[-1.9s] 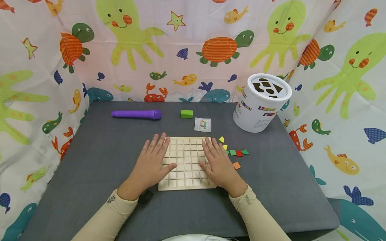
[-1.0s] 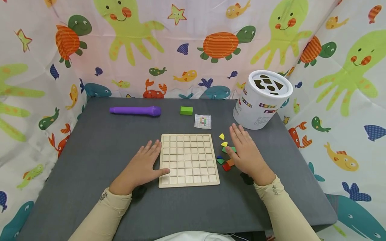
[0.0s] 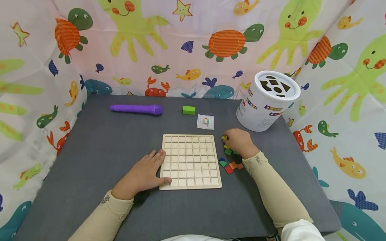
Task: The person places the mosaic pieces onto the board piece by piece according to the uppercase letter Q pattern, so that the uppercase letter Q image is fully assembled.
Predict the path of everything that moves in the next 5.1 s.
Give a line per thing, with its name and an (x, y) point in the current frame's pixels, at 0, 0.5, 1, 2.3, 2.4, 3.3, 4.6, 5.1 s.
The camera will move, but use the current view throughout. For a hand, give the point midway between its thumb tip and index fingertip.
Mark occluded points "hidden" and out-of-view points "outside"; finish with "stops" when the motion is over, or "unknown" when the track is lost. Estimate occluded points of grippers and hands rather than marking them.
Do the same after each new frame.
yellow quarter-circle tile: (224, 138) (220, 137) (192, 142) (182, 144) stops
red square tile: (243, 153) (243, 153) (243, 153) (242, 152) (243, 152) (195, 145) (189, 143) (189, 143)
right hand: (224, 139) (221, 137) (196, 143) (241, 148) (242, 152) (197, 147) (205, 146) (228, 144)

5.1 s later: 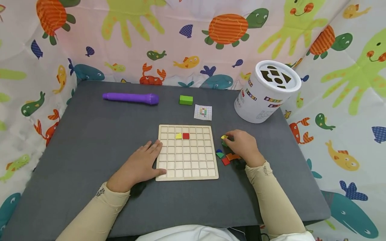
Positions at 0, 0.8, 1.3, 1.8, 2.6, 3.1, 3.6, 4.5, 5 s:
yellow quarter-circle tile: (224, 137) (221, 135) (211, 133) (193, 136) stops
orange square tile: (236, 156) hidden hidden hidden hidden (237, 157) (234, 155) (184, 142) (181, 147)
orange square tile: (230, 157) (230, 157) (230, 157) (230, 157) (230, 157) (230, 157) (226, 155) (180, 143) (178, 143)
right hand: (225, 137) (223, 133) (212, 134) (195, 137) (217, 133) (233, 157) (230, 156) (183, 143) (178, 149)

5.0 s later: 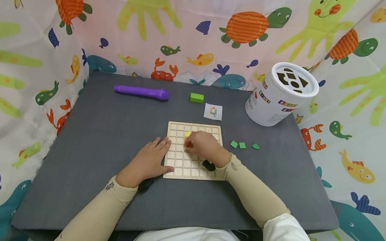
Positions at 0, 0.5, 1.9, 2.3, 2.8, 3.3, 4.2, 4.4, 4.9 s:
green square tile: (234, 144) (234, 144) (232, 144) (218, 140) (203, 143) stops
green square tile: (242, 145) (242, 145) (242, 145) (242, 145) (242, 145) (242, 147) (240, 150) (238, 149) (212, 153)
right hand: (187, 148) (188, 150) (235, 144) (221, 141) (208, 143) (213, 141) (241, 151) (239, 150) (213, 154)

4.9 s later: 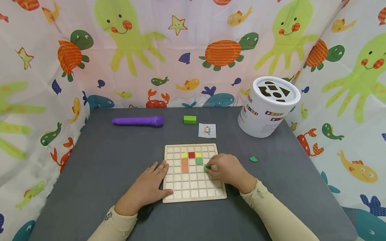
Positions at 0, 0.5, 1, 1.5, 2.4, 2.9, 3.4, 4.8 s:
red square tile: (231, 179) (231, 179) (231, 179) (231, 179) (230, 175) (199, 170) (192, 170) (192, 168)
right hand: (209, 169) (203, 171) (202, 168) (225, 158) (230, 177) (202, 171) (194, 171) (200, 160)

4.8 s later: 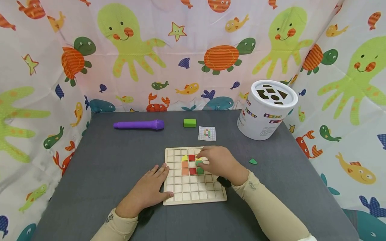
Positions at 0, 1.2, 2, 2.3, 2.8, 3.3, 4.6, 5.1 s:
green quarter-circle tile: (253, 161) (225, 169) (205, 175) (204, 176) (201, 177) (200, 177) hidden hidden
right hand: (200, 162) (224, 168) (204, 177) (203, 178) (201, 178) (202, 178) (193, 170) (193, 176)

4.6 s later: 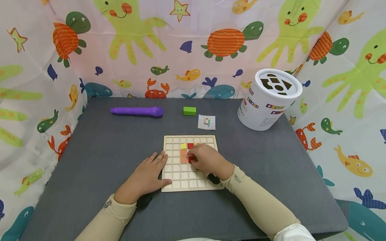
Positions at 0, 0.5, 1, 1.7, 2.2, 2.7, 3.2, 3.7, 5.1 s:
red square tile: (191, 159) (191, 166) stops
green quarter-circle tile: hidden hidden hidden (224, 164) (223, 164) (190, 168) (187, 168) stops
right hand: (192, 160) (192, 165) (203, 154) (224, 165) (221, 164) (192, 168) (187, 168) (186, 168) (226, 159)

